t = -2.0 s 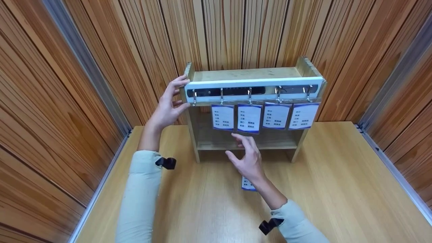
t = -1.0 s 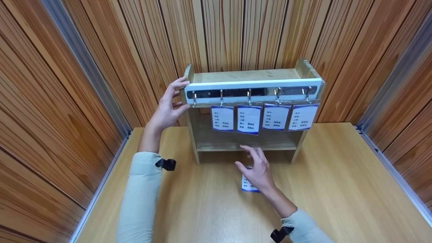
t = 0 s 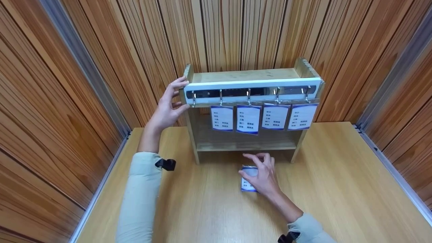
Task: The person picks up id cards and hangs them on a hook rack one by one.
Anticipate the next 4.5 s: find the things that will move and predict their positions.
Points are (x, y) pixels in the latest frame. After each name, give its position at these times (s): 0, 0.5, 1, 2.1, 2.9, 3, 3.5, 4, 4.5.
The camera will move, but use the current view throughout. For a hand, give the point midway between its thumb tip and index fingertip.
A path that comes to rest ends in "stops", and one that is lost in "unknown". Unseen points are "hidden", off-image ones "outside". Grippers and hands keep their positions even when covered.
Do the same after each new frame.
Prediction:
right hand: (245, 164) (245, 169) (248, 168) (248, 172) (250, 176) stops

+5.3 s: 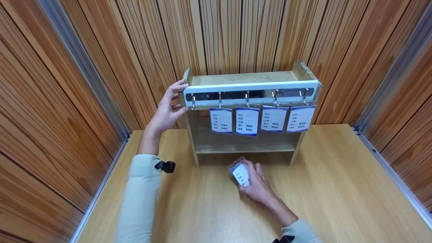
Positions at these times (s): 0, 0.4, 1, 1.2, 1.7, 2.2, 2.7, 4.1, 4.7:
white and blue ID card in a clear sleeve: (241, 172) (235, 172) (226, 166) (221, 162) (209, 147) (200, 136) (198, 129) (197, 124) (197, 123)
right hand: (243, 174) (238, 173) (229, 167) (224, 163) (211, 149) (202, 137) (199, 129) (197, 122) (197, 122)

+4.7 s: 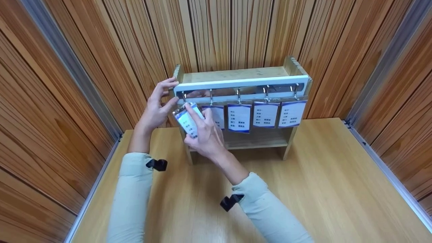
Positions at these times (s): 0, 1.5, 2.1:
right hand: (189, 120) (192, 128) (198, 136)

